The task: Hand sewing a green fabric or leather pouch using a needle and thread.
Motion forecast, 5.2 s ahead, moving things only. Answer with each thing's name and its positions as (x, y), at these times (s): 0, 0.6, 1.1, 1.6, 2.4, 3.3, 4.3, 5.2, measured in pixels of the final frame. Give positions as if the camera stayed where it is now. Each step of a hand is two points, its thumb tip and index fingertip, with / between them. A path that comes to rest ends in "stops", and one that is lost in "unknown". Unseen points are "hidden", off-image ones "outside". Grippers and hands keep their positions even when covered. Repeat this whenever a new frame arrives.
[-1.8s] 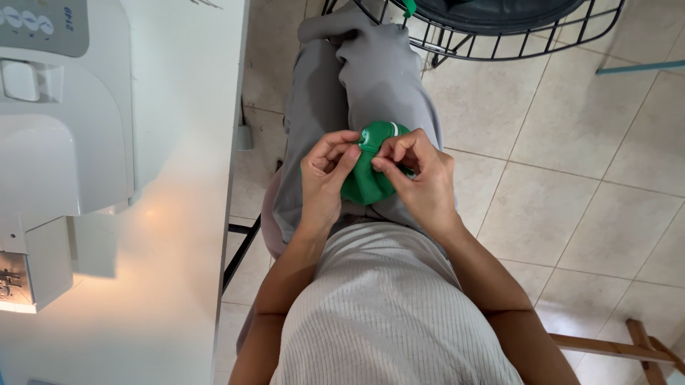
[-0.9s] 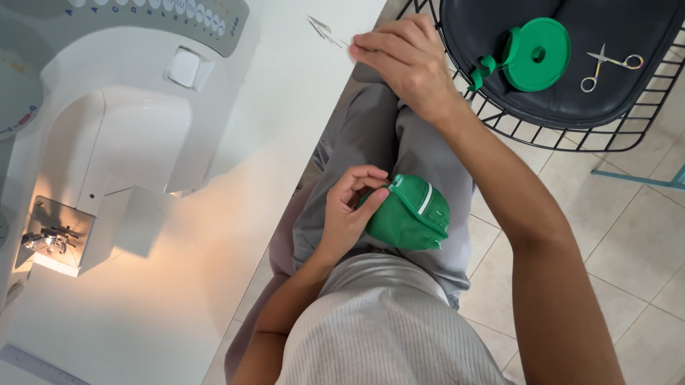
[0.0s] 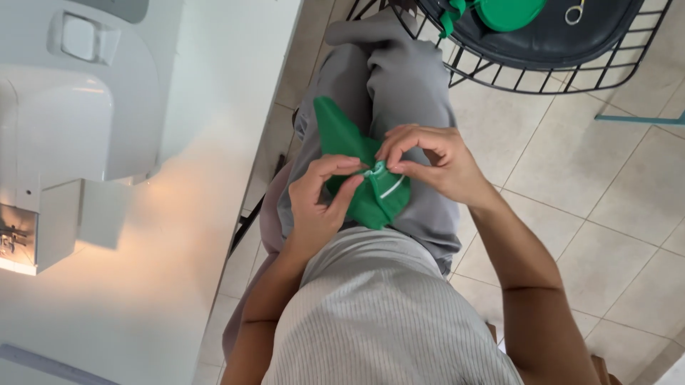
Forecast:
green fabric pouch with white zipper: (366, 171) (372, 190) (374, 194) (374, 189) (370, 201) (363, 162) (356, 160) (376, 178)
left hand: (360, 174)/(355, 160) (383, 181)/(374, 176) (374, 172)/(376, 169) (382, 179)/(386, 171) (375, 181)/(376, 172) (363, 175)/(352, 164) (351, 163)/(341, 154) (382, 198)/(368, 190)
right hand: (388, 171)/(392, 167) (385, 171)/(388, 171) (389, 182)/(396, 186) (389, 178)/(392, 184) (378, 195)/(392, 188) (351, 66)/(339, 38) (339, 51)/(345, 43) (408, 171)/(404, 170)

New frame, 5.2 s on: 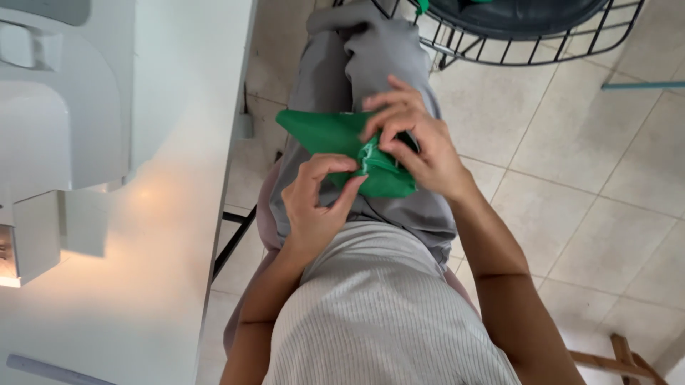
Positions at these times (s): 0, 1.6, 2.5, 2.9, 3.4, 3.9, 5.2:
green fabric pouch with white zipper: (353, 152) (380, 119) (387, 128) (409, 119) (396, 129) (387, 130) (372, 161)
left hand: (362, 173)/(345, 165) (353, 137)/(356, 122) (354, 157)/(344, 142) (382, 168)/(371, 155) (371, 173)/(359, 155) (357, 164)/(349, 144) (339, 169)/(353, 135)
right hand: (383, 142)/(381, 142) (452, 124)/(456, 125) (399, 176)/(406, 179) (402, 147)/(410, 150) (413, 124)/(422, 132) (391, 129)/(404, 130) (400, 161)/(390, 157)

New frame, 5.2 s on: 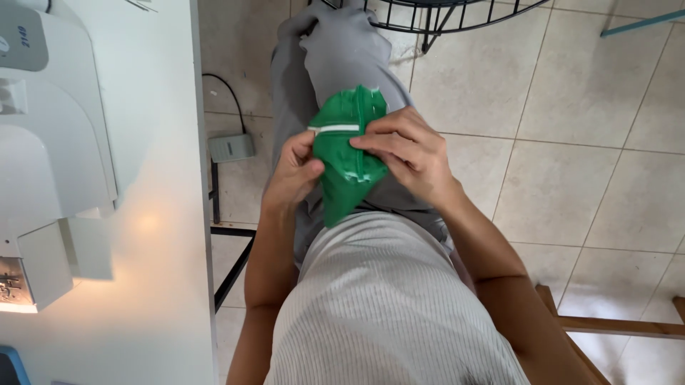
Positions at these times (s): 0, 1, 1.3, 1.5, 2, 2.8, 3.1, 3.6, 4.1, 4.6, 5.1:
green fabric pouch with white zipper: (348, 150) (359, 163) (356, 158) (347, 139) (304, 139) (314, 165) (310, 170) (310, 161) (306, 159) stops
left hand: (322, 164)/(332, 130) (341, 160)/(344, 158) (339, 156)/(343, 148) (321, 158)/(304, 137) (307, 169)/(307, 165) (326, 161)/(313, 149) (312, 158)/(309, 150) (299, 149)/(287, 138) (289, 149)/(278, 141) (294, 152)/(291, 144) (306, 151)/(301, 144)
right hand: (369, 143)/(356, 140) (374, 146)/(371, 144) (379, 143)/(376, 138) (375, 153)/(382, 146) (310, 197)/(308, 191) (323, 150)/(331, 148) (319, 154)/(329, 150) (447, 370)/(436, 384) (353, 246)/(358, 251) (314, 157)/(311, 154) (318, 154)/(318, 152)

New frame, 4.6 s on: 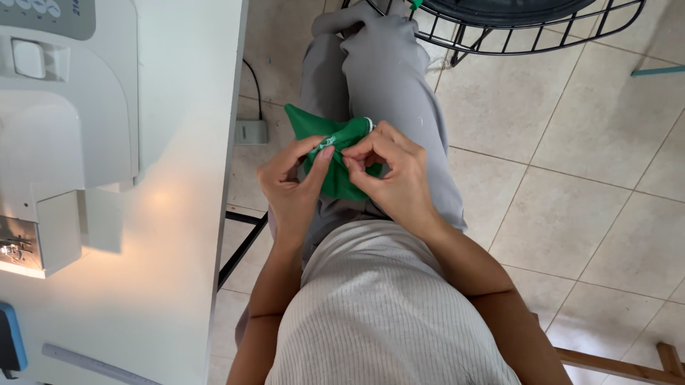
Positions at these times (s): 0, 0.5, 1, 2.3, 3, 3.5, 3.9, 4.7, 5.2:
green fabric pouch with white zipper: (336, 155) (338, 153) (343, 167) (329, 147) (316, 134) (314, 127) (314, 127) (312, 124) (317, 134)
thin metal sewing pin: hidden hidden hidden hidden hidden (296, 150) (318, 154) hidden hidden
left hand: (328, 149)/(326, 140) (341, 151)/(337, 143) (347, 160)/(349, 152) (314, 144)/(311, 150) (301, 143)/(294, 142) (299, 140)/(299, 139) (306, 146)/(306, 146) (312, 150)/(306, 145) (309, 158)/(308, 154)
right hand: (347, 157)/(345, 154) (350, 154)/(351, 152) (359, 179)/(373, 162) (324, 121)/(324, 114) (237, 6)/(237, 6) (306, 148)/(308, 145) (329, 153)/(327, 155) (324, 154)/(322, 153) (339, 173)/(349, 157)

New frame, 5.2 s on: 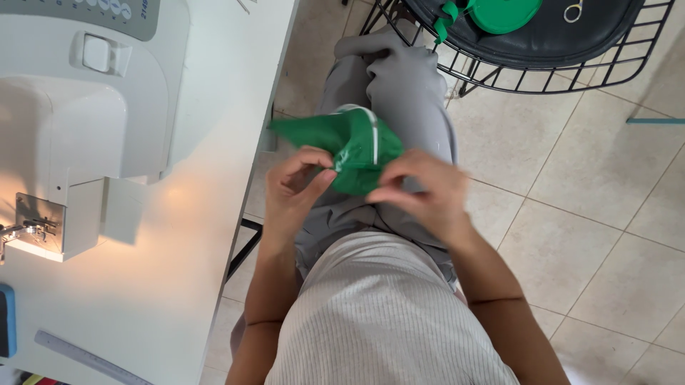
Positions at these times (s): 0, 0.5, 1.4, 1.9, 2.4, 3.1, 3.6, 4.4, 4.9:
green fabric pouch with white zipper: (348, 148) (354, 162) (426, 172) (418, 186) (419, 182) (415, 200) (405, 203) (407, 209) (415, 219)
left hand: (335, 169)/(334, 165) (311, 176)/(313, 109) (402, 201)/(409, 191) (413, 225)/(417, 219) (413, 217)/(410, 218) (408, 223)/(431, 221) (411, 223)/(419, 225) (406, 206)/(413, 209) (418, 236)/(420, 236)
right hand: (366, 187)/(378, 173) (364, 129)/(373, 131) (519, 155)/(531, 127) (441, 229)/(444, 223) (425, 224)/(435, 206) (430, 216)/(430, 220) (429, 217)/(427, 216) (423, 215)/(421, 212) (428, 262)/(437, 248)

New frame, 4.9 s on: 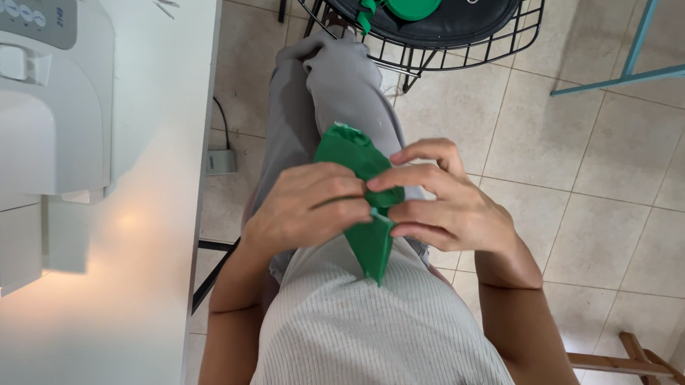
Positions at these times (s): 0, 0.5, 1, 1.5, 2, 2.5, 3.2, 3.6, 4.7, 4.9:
green fabric pouch with white zipper: (363, 190) (368, 178) (370, 174) (371, 166) (377, 198) (364, 175) (350, 161) (354, 164) (360, 173) (360, 175)
left hand: (368, 205)/(367, 203) (388, 255)/(372, 205) (371, 227)/(353, 220) (349, 178)/(357, 184) (364, 188)/(366, 186) (349, 141)/(350, 138) (343, 123)/(343, 121) (355, 132)/(348, 124) (360, 136)/(341, 116) (359, 142)/(336, 124)
right hand: (383, 230)/(391, 216) (385, 221)/(386, 215) (386, 211)/(399, 206) (398, 180)/(400, 183) (387, 188)/(395, 189) (372, 135)/(373, 139) (363, 119)/(365, 118) (364, 125)/(372, 124) (363, 139)/(369, 130) (367, 140)/(374, 133)

